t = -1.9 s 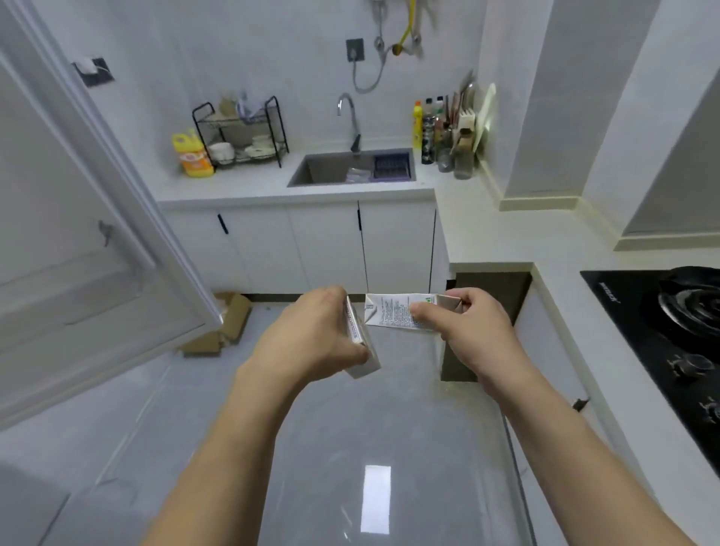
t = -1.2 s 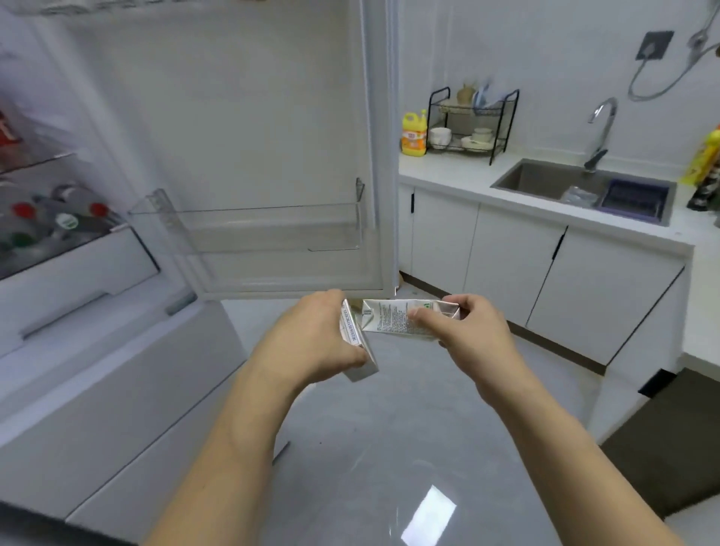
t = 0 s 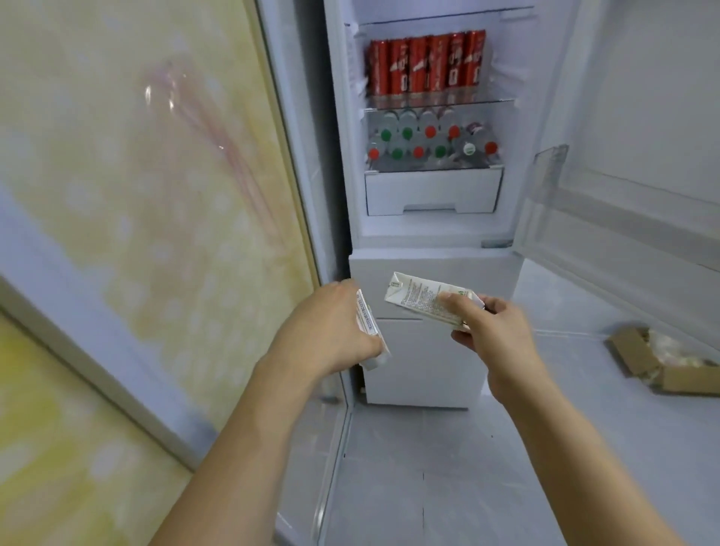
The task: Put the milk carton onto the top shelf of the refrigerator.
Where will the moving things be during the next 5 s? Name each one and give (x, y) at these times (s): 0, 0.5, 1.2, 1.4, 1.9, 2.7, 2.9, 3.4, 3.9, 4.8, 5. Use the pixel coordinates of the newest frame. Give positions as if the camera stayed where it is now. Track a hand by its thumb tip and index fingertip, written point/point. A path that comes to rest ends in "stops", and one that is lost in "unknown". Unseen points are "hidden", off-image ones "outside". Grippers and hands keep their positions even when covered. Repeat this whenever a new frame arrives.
white and green milk carton: (370, 330) (342, 288) (367, 172) (385, 155) (423, 117) (408, 36) outside outside outside (408, 2) (408, 2)
white and green milk carton: (432, 299) (385, 253) (409, 137) (421, 123) (460, 72) (452, 7) outside outside outside stops
left hand: (377, 342)/(358, 317) (349, 301)/(327, 281) (375, 185)/(360, 167) (394, 167)/(379, 149) (432, 125)/(415, 113) (424, 25)/(405, 12) outside outside outside outside outside
right hand: (443, 298)/(452, 301) (401, 255)/(405, 263) (430, 152)/(418, 163) (439, 140)/(428, 151) (477, 93)/(452, 107) (447, 26)/(448, 28) outside outside outside outside outside

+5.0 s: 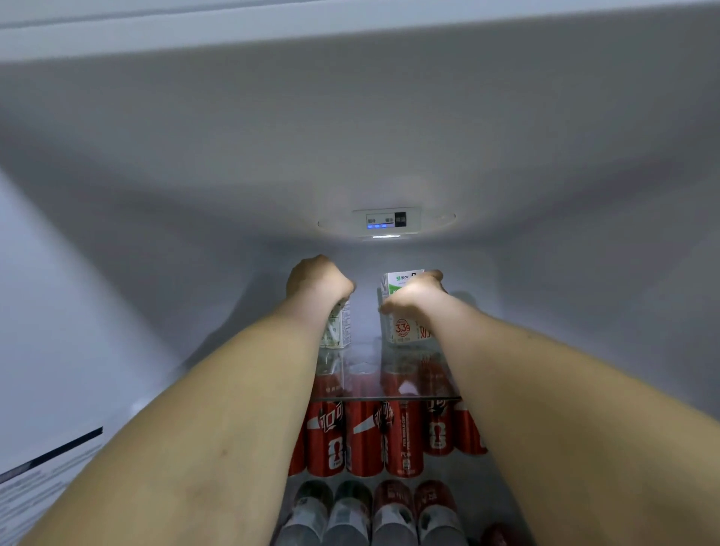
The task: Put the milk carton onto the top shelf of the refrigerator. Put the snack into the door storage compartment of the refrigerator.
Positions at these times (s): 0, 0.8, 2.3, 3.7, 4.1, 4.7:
white and green milk carton: (336, 320) (343, 321) (201, 379) hidden hidden hidden
white and green milk carton: (407, 307) (403, 312) (317, 384) hidden hidden hidden
left hand: (341, 292)/(333, 294) (346, 282)/(321, 277) outside/(180, 487) unknown
right hand: (381, 307)/(425, 287) (374, 307)/(425, 288) outside/(393, 518) unknown

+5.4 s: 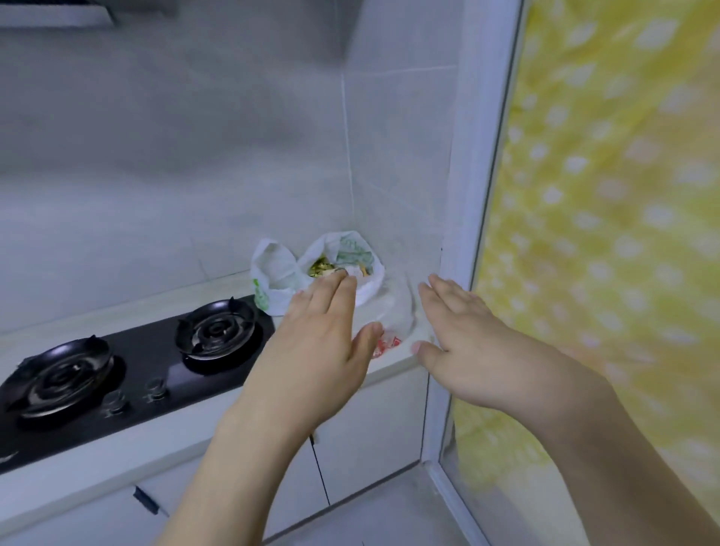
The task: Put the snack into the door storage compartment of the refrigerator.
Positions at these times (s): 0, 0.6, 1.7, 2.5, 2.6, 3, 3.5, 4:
cream and brown coconut snack packet: (356, 272) (356, 272) (356, 272) (337, 277) (340, 276) (352, 255) (340, 238) (296, 219)
gold foil snack packet: (321, 269) (321, 269) (321, 269) (318, 268) (320, 267) (338, 281) (326, 269) (262, 238)
left hand: (375, 315)/(351, 261) (358, 229)/(343, 202) (306, 236)/(305, 229) (314, 260)/(314, 262) (314, 256)/(315, 260) (336, 276)/(337, 271) (330, 268)/(318, 267) (270, 235)/(265, 247)
right hand: (413, 330)/(419, 272) (374, 247)/(375, 215) (333, 240)/(337, 235) (336, 272)/(335, 271) (339, 270)/(340, 273) (354, 251)/(357, 249) (345, 233)/(346, 232) (302, 212)/(303, 215)

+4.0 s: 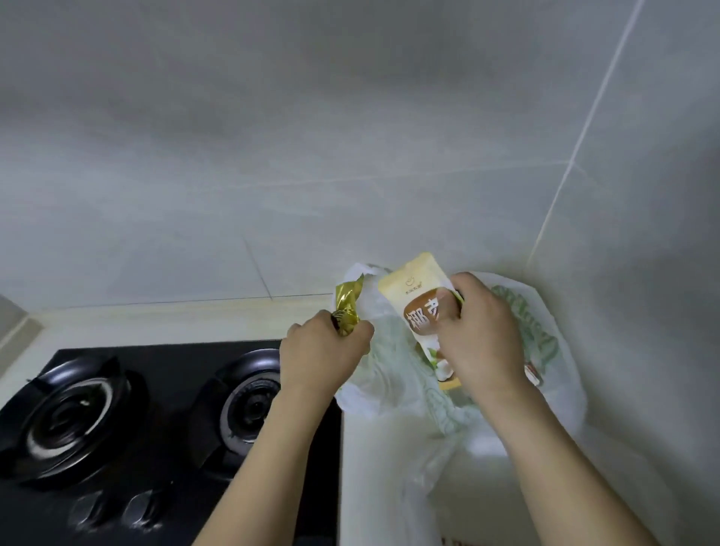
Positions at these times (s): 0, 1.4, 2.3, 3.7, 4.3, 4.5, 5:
cream and brown coconut snack packet: (430, 321) outside hidden hidden hidden hidden hidden
gold foil snack packet: (348, 310) outside hidden hidden hidden hidden hidden
left hand: (361, 327)/(345, 344) outside unknown
right hand: (447, 290)/(447, 299) outside unknown

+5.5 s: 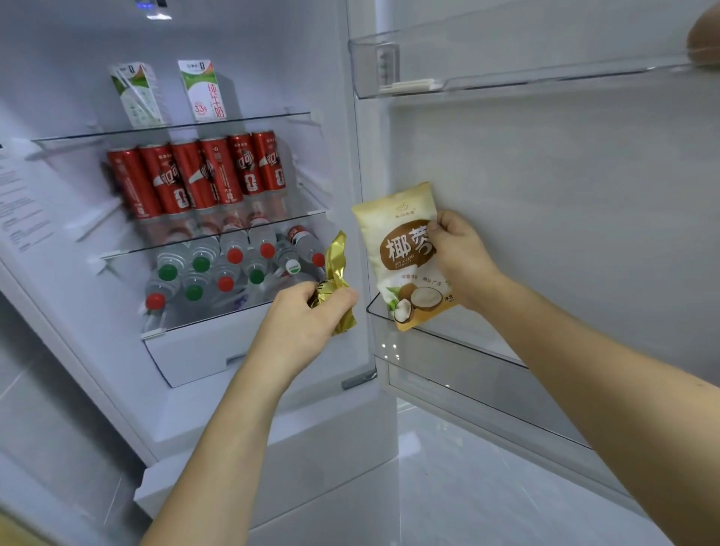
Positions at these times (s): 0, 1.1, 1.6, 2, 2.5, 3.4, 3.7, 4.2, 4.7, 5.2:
cream and brown coconut snack packet: (407, 257) (406, 314) (420, 322) (426, 328) (419, 330) (403, 303) (392, 290) stops
gold foil snack packet: (335, 285) (336, 303) (364, 288) (362, 296) (361, 296) (359, 290) (371, 279) (457, 288) (444, 349) (437, 351)
left hand: (351, 287)/(333, 314) (355, 308)/(344, 331) (384, 294)/(368, 318) (382, 301)/(364, 324) (380, 300)/(363, 323) (376, 294)/(367, 318) (388, 284)/(371, 313) (469, 294)/(446, 307) (459, 362)/(428, 343) (438, 323)/(423, 332)
right hand: (431, 221)/(414, 224) (409, 280)/(414, 293) (428, 305)/(413, 295) (427, 315)/(416, 310) (393, 301)/(412, 307) (400, 269)/(396, 275) (418, 280)/(411, 313) (483, 329)/(481, 338) (504, 351)/(506, 357) (481, 334)/(480, 324)

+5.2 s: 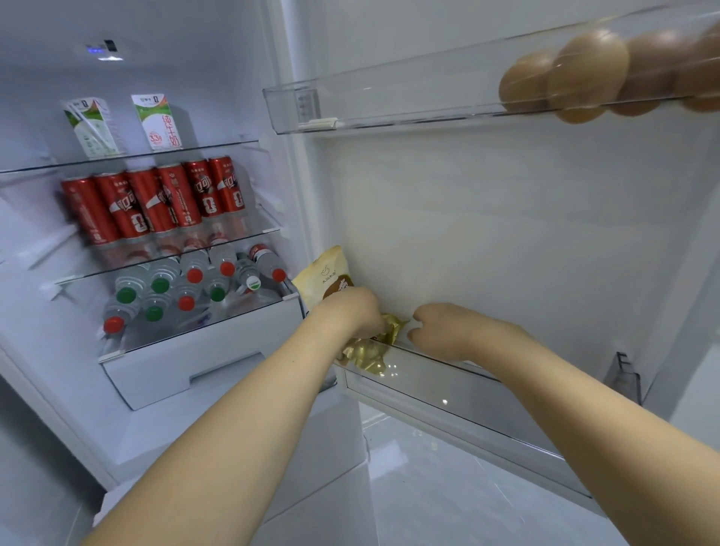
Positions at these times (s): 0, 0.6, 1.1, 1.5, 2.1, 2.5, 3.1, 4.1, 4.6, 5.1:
gold foil snack packet: (374, 346) (357, 351) (341, 356) hidden hidden hidden hidden hidden hidden hidden
left hand: (378, 322)/(364, 331) (277, 334)/(258, 301) (75, 409)/(46, 369) outside unknown
right hand: (411, 328)/(415, 320) (324, 330)/(330, 294) (131, 392)/(138, 335) (8, 464)/(11, 400) outside unknown

